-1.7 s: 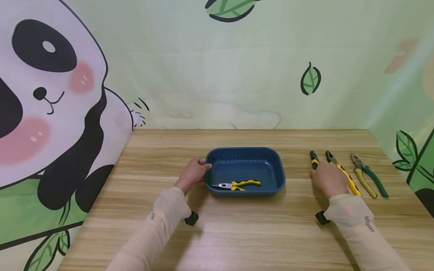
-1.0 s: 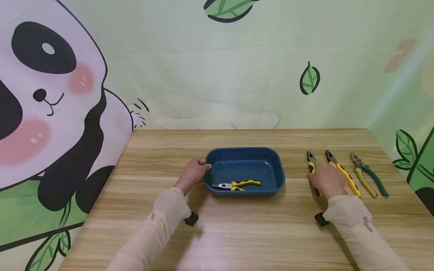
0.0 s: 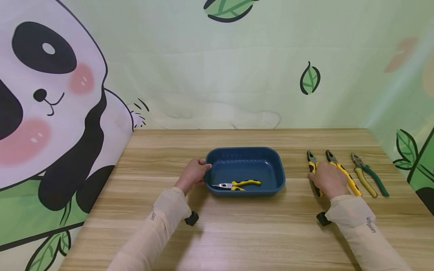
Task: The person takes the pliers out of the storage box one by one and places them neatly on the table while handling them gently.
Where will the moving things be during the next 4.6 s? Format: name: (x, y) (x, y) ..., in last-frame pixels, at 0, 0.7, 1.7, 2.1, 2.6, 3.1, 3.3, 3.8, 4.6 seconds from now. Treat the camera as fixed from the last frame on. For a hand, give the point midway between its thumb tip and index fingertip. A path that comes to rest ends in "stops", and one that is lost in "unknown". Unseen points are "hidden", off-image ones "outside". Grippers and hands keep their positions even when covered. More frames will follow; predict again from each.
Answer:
right hand: (303, 177) (304, 163) (305, 142) (305, 131) (306, 117) unknown

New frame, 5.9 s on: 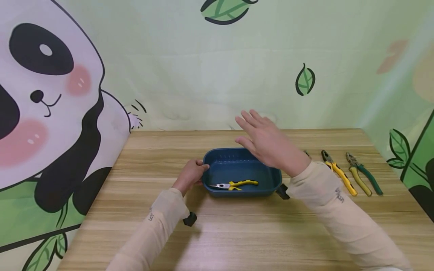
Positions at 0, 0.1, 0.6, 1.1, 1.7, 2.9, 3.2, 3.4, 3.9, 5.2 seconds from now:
right hand: (233, 130) (231, 131) (223, 133) unknown

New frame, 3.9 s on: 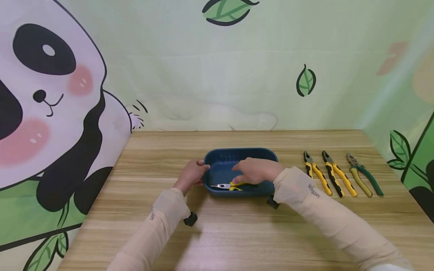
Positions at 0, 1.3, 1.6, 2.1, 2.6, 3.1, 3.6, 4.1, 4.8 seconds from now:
right hand: (229, 173) (238, 183) (237, 182) (237, 181) (237, 180) (238, 180) (239, 180) (238, 181) (235, 179)

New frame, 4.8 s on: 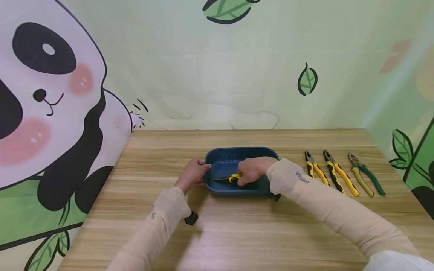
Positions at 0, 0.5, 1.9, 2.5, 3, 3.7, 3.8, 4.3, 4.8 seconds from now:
yellow needle-nose pliers: (237, 178) (236, 176) (243, 173) (244, 162) (244, 156) (241, 145) (240, 144) (238, 143) (236, 145)
right hand: (235, 178) (234, 177) (237, 171) (239, 164) (241, 157) (237, 149) (236, 149) (232, 147) (232, 147)

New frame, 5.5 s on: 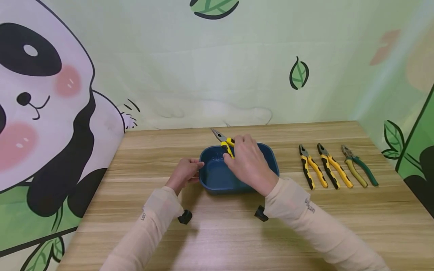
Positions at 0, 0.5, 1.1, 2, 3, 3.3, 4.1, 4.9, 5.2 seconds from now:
yellow needle-nose pliers: (230, 146) (242, 143) (257, 140) (273, 138) (293, 138) (295, 140) (300, 138) (299, 143) (299, 146)
right hand: (226, 147) (237, 145) (251, 142) (266, 141) (283, 141) (286, 141) (289, 141) (288, 145) (287, 149)

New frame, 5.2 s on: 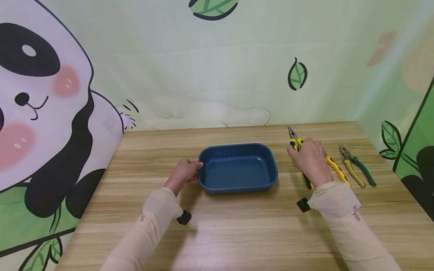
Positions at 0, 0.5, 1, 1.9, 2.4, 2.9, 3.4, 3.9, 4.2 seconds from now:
yellow needle-nose pliers: (298, 146) (296, 151) (294, 156) (291, 163) (290, 164) (289, 165) stops
right hand: (286, 149) (284, 156) (283, 161) (280, 166) (279, 167) (282, 162) (278, 168) stops

